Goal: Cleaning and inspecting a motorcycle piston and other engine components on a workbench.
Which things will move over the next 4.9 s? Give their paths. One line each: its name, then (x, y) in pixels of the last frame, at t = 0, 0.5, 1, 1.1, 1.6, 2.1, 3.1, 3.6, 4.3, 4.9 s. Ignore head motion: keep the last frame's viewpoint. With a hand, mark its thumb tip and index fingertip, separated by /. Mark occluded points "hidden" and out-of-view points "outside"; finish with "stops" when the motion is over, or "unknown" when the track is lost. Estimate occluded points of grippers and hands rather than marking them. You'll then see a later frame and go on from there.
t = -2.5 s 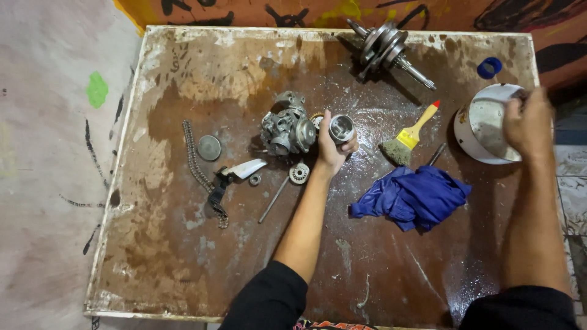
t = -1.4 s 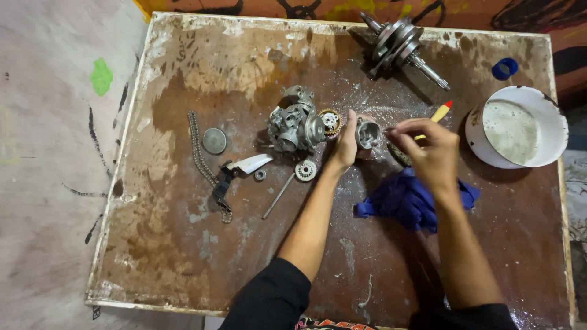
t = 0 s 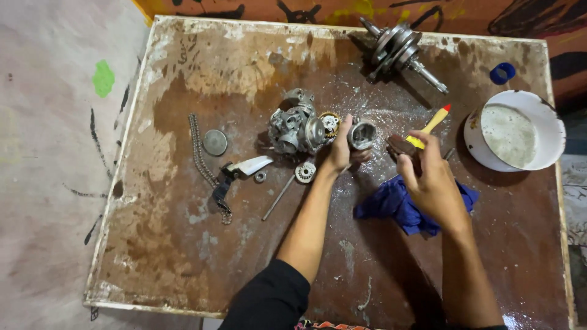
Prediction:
silver metal piston: (362, 136) (356, 130) (360, 141) (357, 142) (361, 140) (352, 138) (369, 146) (368, 146) (366, 146) (361, 145)
small brown sandpaper piece: (402, 146) (373, 150) (369, 152) (362, 150) (369, 156) (379, 158) (378, 149) (375, 147) (374, 148) (369, 151)
left hand: (345, 116)/(370, 133) (327, 112)/(366, 119) (346, 123)/(369, 135) (344, 126)/(366, 137) (350, 123)/(370, 134) (338, 118)/(361, 128) (358, 125)/(380, 139) (359, 131)/(374, 137) (361, 130)/(375, 139) (355, 135)/(366, 139)
right hand: (399, 157)/(410, 133) (374, 160)/(372, 144) (359, 161)/(357, 152) (360, 162)/(357, 152) (365, 167)/(356, 150) (374, 165)/(375, 156) (380, 152)/(381, 144) (377, 156)/(377, 146) (375, 152)/(375, 147) (366, 157)/(356, 155)

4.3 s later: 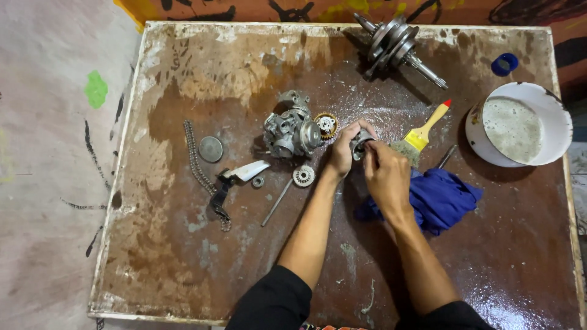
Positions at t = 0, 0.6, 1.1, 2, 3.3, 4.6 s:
silver metal piston: (361, 144) (356, 144) (350, 136) (366, 137) (370, 139) (371, 147)
small brown sandpaper piece: (370, 147) (365, 149) (378, 149) (386, 155) (384, 161) (380, 165)
left hand: (356, 128)/(371, 137) (349, 134)/(362, 137) (338, 115)/(355, 124) (346, 115)/(377, 118) (348, 121)/(377, 139) (362, 137)/(369, 135)
right hand: (370, 150)/(370, 145) (361, 156)/(352, 154) (384, 161)/(373, 150) (382, 160)/(384, 152) (372, 163)/(379, 151) (383, 167)/(382, 161)

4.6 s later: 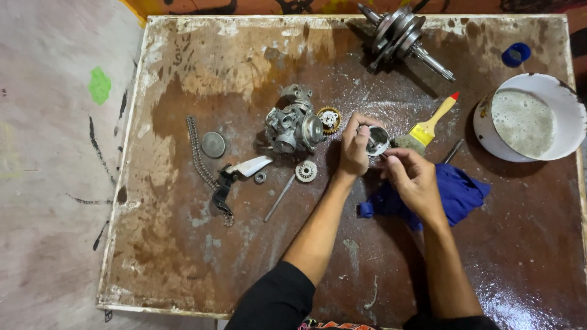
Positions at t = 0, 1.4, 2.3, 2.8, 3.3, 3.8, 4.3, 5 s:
small brown sandpaper piece: (384, 159) (378, 166) (385, 172) (379, 158) (371, 161) (375, 164) (386, 171) (395, 170)
right hand: (388, 161)/(386, 155) (384, 160)/(380, 160) (371, 168)/(385, 155) (378, 159)/(374, 158) (381, 158)/(375, 159) (380, 160)/(382, 153) (381, 159)/(382, 158) (384, 161)/(386, 155)

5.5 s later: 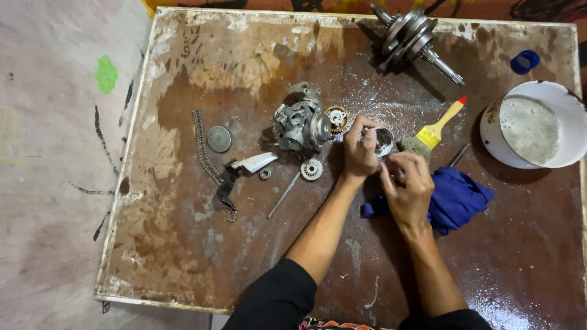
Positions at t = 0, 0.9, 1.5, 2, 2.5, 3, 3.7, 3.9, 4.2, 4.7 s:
right hand: (383, 165)/(395, 157) (394, 161)/(395, 158) (389, 164)/(392, 160) (387, 166)/(390, 162) (389, 164)/(392, 157) (383, 169)/(392, 161) (391, 164)/(390, 160) (390, 163)/(396, 159) (391, 164)/(394, 160) (388, 169)/(394, 161)

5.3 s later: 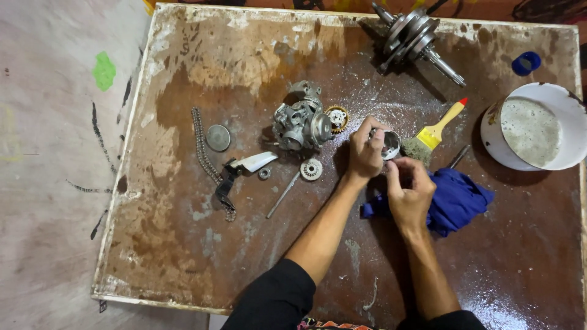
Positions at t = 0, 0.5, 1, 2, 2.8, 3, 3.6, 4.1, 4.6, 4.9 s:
silver metal piston: (388, 145) (388, 146) (379, 136) (383, 138) (374, 131) (373, 127) (381, 125) (375, 124) stops
small brown sandpaper piece: (402, 173) (396, 166) (387, 161) (377, 162) (413, 180) (507, 153) (536, 134) (526, 137) (548, 117) (549, 113)
left hand: (380, 132)/(385, 132) (378, 136)/(387, 136) (363, 124)/(378, 127) (360, 115)/(391, 139) (346, 108)/(378, 121) (377, 121)/(380, 112) (379, 119)/(382, 129) (372, 120)/(386, 124) (369, 111)/(373, 114) (367, 111)/(374, 118)
right hand: (394, 163)/(396, 161) (396, 161)/(393, 161) (392, 168)/(387, 171) (377, 177)/(385, 144) (403, 174)/(405, 176) (509, 161)/(508, 156) (515, 140)/(529, 135) (511, 139)/(523, 138) (539, 135)/(541, 138) (534, 127)/(537, 131)

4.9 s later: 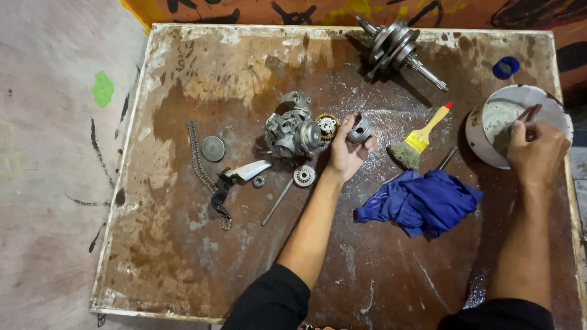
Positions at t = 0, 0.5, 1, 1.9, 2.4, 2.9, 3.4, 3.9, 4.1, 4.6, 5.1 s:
silver metal piston: (359, 130) (359, 130) (357, 128) (358, 137) (364, 124) (361, 122) (364, 123) (367, 125) (369, 127) stops
small brown sandpaper piece: (529, 115) (525, 122) (505, 127) (461, 137) (380, 142) (379, 171) (381, 156) (387, 151) (387, 150) (393, 150) (392, 155)
left hand: (352, 120)/(360, 125) (353, 122)/(361, 123) (349, 120)/(360, 127) (345, 117)/(368, 129) (363, 122)/(376, 124) (350, 119)/(372, 121) (351, 122)/(374, 126) (359, 122)/(373, 130) (363, 123)/(374, 128) (385, 145)/(388, 129) (385, 144)/(385, 130)
right hand: (517, 129)/(520, 132) (526, 131)/(529, 126) (515, 129)/(512, 150) (457, 137)/(462, 127) (372, 144)/(375, 127) (363, 182)/(372, 154) (383, 158)/(380, 134) (383, 153)/(384, 146) (383, 151)/(388, 152) (393, 150)/(399, 155) (397, 154)/(404, 153)

